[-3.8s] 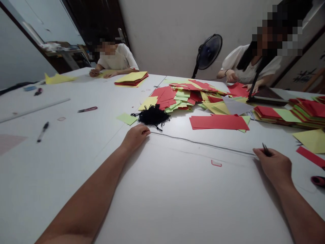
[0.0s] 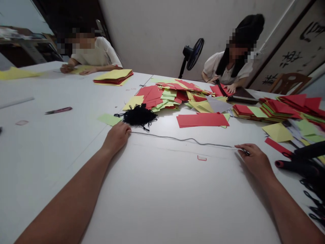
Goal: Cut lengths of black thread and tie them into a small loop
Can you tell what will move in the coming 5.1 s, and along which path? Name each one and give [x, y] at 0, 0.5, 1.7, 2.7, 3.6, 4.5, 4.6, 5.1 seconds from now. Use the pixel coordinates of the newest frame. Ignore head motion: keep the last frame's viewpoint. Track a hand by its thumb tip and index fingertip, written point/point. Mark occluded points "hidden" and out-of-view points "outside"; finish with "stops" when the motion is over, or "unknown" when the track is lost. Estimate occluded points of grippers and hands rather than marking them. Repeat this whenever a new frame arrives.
black thread snips: [245, 151] [238, 146] [240, 146] hidden [241, 147] stops
left hand: [129, 131]/[129, 133] [127, 130]/[128, 133] [130, 131]/[132, 134] [124, 131]/[127, 133] [138, 135]/[139, 137] [129, 133]/[131, 135] stops
right hand: [239, 150]/[235, 147] [232, 145]/[232, 148] [233, 147]/[234, 147] unknown

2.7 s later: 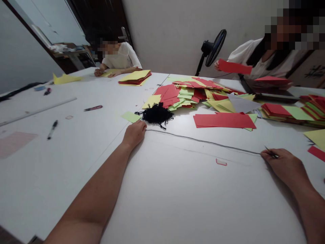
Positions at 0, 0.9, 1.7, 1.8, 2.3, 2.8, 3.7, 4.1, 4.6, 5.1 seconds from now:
black thread snips: hidden [272, 153] [272, 153] [272, 153] [271, 152] [274, 155] [275, 153] [280, 153] [279, 151] [281, 150]
long bundle of black thread strands: [203, 141] [204, 142] [203, 141] [203, 141] [201, 140] [201, 140] [199, 140] [200, 140] [197, 139] [196, 138]
left hand: [143, 128]/[146, 129] [155, 132]/[157, 134] [147, 129]/[149, 131] [147, 129]/[149, 131] [148, 129]/[149, 131] [148, 128]/[149, 131] [154, 124]/[156, 122] [200, 136]/[204, 134] [256, 151]/[254, 150] [257, 150]/[255, 151]

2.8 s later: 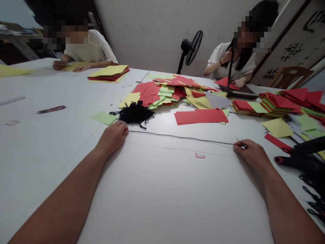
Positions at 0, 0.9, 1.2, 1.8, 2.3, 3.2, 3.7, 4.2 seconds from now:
black thread snips: [242, 144] [243, 143] [246, 142] [245, 141] [246, 140] [249, 139] [247, 140] [246, 142]
left hand: [126, 130]/[127, 133] [132, 125]/[134, 123] [180, 134]/[184, 132] [229, 143]/[227, 142] [229, 142]/[228, 143] [234, 140]/[234, 142] [233, 142]/[233, 141] [218, 141]/[219, 143]
right hand: [235, 146]/[235, 146] [238, 144]/[239, 147] [240, 144]/[240, 147] [237, 142]/[238, 146] [238, 140]/[239, 144] [239, 140]/[239, 140] [238, 141]/[240, 144] [238, 143]/[240, 146]

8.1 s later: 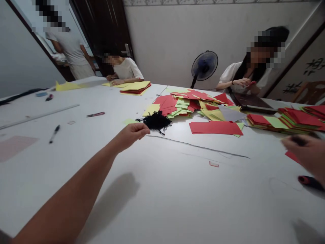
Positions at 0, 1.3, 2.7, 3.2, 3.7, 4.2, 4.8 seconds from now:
black thread snips: hidden [255, 154] [245, 157] [246, 157] [248, 156] [251, 156] [253, 156]
left hand: [152, 132]/[148, 136] [154, 132]/[153, 133] [187, 145]/[190, 143] [184, 142]/[185, 146] stops

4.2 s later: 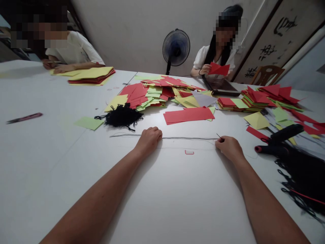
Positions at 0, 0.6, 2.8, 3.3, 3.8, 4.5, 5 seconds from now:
black thread snips: [221, 138] [222, 138] hidden hidden [250, 111] [227, 135] [224, 133]
long bundle of black thread strands: [167, 138] [167, 138] [168, 138] [150, 141] [150, 141] [168, 140] [169, 139]
left hand: [158, 137]/[160, 140] [158, 137]/[160, 140] [158, 137]/[161, 140] [197, 138]/[192, 110] [169, 137]/[167, 150] [106, 136]/[104, 140] [114, 133]/[114, 134]

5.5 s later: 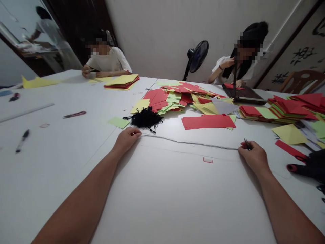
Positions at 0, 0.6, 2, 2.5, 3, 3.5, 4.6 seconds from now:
black thread snips: [248, 145] [248, 145] [250, 147] [256, 147] [262, 148] hidden [281, 148]
left hand: [139, 134]/[140, 135] [138, 135]/[139, 135] [133, 135]/[136, 132] [91, 137]/[82, 131] [56, 153]/[35, 153] [150, 144]/[154, 137] [130, 132]/[133, 127]
right hand: [240, 148]/[241, 145] [241, 149]/[242, 146] [243, 150]/[243, 148] [244, 149]/[247, 148] [243, 147]/[250, 148] unknown

